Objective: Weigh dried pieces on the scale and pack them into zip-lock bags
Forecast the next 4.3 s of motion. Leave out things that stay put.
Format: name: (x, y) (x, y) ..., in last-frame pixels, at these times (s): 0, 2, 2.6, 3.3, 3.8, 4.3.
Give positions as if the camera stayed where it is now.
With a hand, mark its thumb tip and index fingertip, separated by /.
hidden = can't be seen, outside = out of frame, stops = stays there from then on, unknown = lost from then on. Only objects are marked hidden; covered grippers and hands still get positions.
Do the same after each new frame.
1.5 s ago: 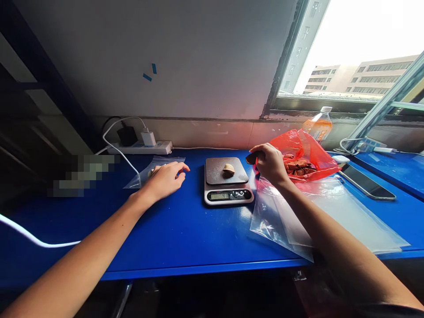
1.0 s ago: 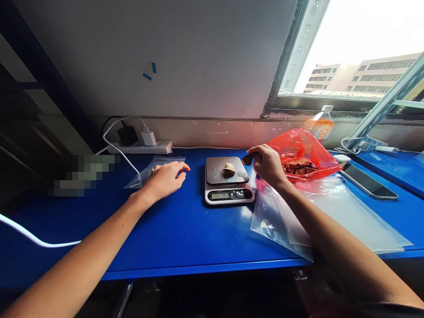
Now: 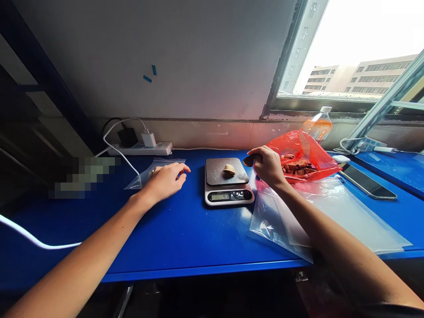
curved brown dried peel piece: (249, 161) (231, 165) stops
clear zip-lock bag: (281, 223) (281, 223) (281, 223) (274, 219) (201, 219) (192, 221)
left hand: (185, 175)/(189, 173) (176, 175)/(189, 170) (178, 172)/(187, 167) (170, 168)/(172, 163) (215, 186)/(223, 182) (210, 197)/(216, 195)
right hand: (258, 158)/(247, 156) (279, 169)/(279, 174) (300, 161)/(294, 162) (281, 180)/(275, 180) (216, 175)/(218, 177) (214, 182)/(218, 187)

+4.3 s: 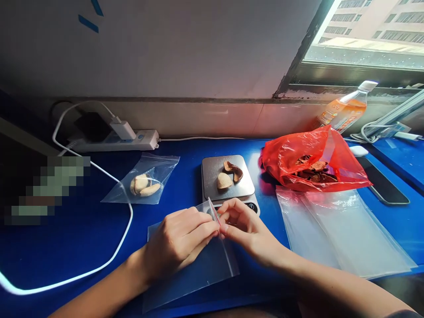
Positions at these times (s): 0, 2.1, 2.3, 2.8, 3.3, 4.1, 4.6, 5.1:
pale rounded dried peel piece: (225, 182) (225, 182) (225, 182) (228, 176) (186, 206) (134, 272) (174, 293) (184, 302)
curved brown dried peel piece: (234, 170) (234, 170) (234, 170) hidden hidden (164, 246) (198, 261) (212, 284)
clear zip-lock bag: (191, 261) (185, 252) (182, 245) (167, 220) (167, 224) (154, 257) (182, 256) (193, 275)
left hand: (212, 232)/(219, 232) (211, 292)/(227, 238) (207, 270)/(224, 223) (189, 224)/(168, 183) (189, 221)/(165, 179) (176, 194)/(181, 188) (186, 196)/(186, 191) (218, 198)/(211, 194)
right hand: (217, 229)/(221, 217) (212, 297)/(200, 225) (214, 262)/(209, 224) (222, 185)/(218, 169) (196, 222)/(164, 196) (201, 256)/(200, 238) (228, 222)/(230, 202) (217, 202)/(209, 173)

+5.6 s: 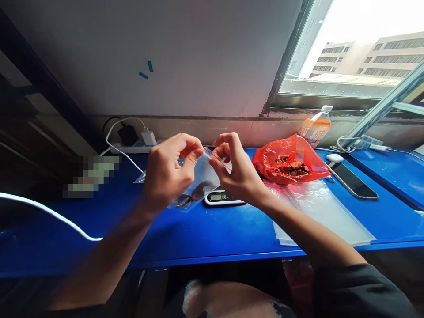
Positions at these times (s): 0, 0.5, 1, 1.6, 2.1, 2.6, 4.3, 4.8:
pale rounded dried peel piece: (182, 201) (169, 197) (151, 185) (148, 201) stops
curved brown dried peel piece: (201, 189) (186, 180) (164, 176) (161, 198) stops
clear zip-lock bag: hidden (178, 168) (163, 167) (166, 184) (168, 176) stops
left hand: (200, 151)/(202, 154) (145, 129)/(144, 124) (154, 138)/(151, 138) (177, 164)/(173, 159) (185, 160)/(180, 155) (183, 160)/(188, 159) (178, 166)/(178, 165) (178, 167)/(176, 167)
right hand: (213, 163)/(215, 147) (237, 171)/(236, 159) (301, 160)/(295, 160) (285, 151)/(280, 153) unknown

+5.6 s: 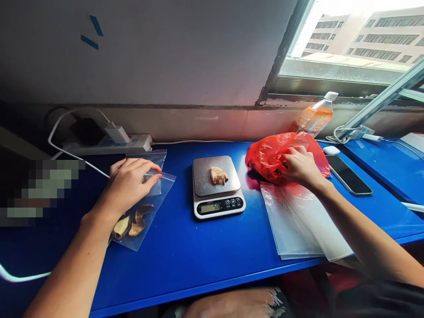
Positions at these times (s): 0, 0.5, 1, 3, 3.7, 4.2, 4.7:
dark pointed dried peel piece: hidden (252, 204) (257, 212) (207, 164) stops
red plastic bag of dried peel: (286, 159) (282, 170) (286, 167) (286, 167) (282, 166) (278, 164) (278, 164)
left hand: (160, 174)/(159, 173) (195, 191)/(198, 187) (224, 215)/(230, 198) (193, 160)/(196, 156) (157, 178)/(157, 171) (152, 178)/(155, 175) (154, 179)/(158, 178)
right hand: (281, 168)/(283, 168) (256, 204)/(254, 212) (270, 243)/(259, 238) unknown

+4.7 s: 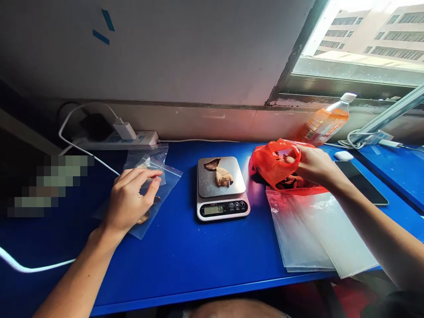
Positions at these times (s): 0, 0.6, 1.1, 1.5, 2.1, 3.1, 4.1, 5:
small dark dried peel piece: hidden (243, 180) (230, 166) stops
clear zip-lock bag: (298, 231) (298, 231) (298, 231) (298, 231) (298, 231) (298, 231) (302, 232) (135, 297)
left hand: (159, 178)/(163, 176) (163, 181)/(168, 178) (163, 181)/(167, 179) (164, 181)/(168, 177) (165, 178)/(169, 177) (175, 179)/(178, 176) (170, 182)/(174, 181) (194, 180)/(206, 173)
right hand: (287, 159)/(290, 159) (250, 189)/(246, 190) (241, 179)/(240, 174) (279, 212)/(278, 194) (323, 206)/(318, 212) (291, 196)/(284, 190) (282, 193)/(276, 189) (216, 198)/(217, 176)

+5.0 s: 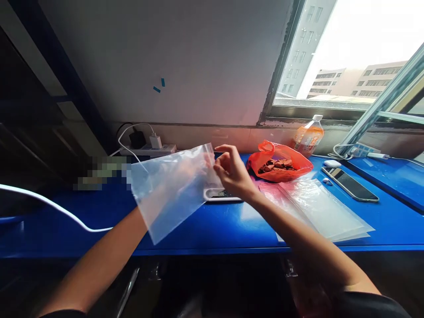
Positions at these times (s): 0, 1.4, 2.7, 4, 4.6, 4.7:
large tan dried peel piece: (225, 169) (225, 169) (225, 169) (222, 151) (195, 166) (196, 164)
dark pointed dried peel piece: (217, 162) (217, 162) (217, 162) (211, 151) hidden hidden
clear zip-lock bag: (170, 187) (175, 190) (162, 191) (175, 160) (179, 157) (181, 154)
left hand: (203, 160)/(211, 159) (206, 175)/(206, 176) (200, 204)/(206, 158) (201, 178)/(190, 141) (209, 176)/(196, 140) (212, 172)/(197, 136)
right hand: (216, 166)/(217, 150) (217, 175)/(211, 166) (197, 177)/(187, 169) (216, 155)/(215, 156) (188, 144)/(195, 153) (192, 138)/(195, 149)

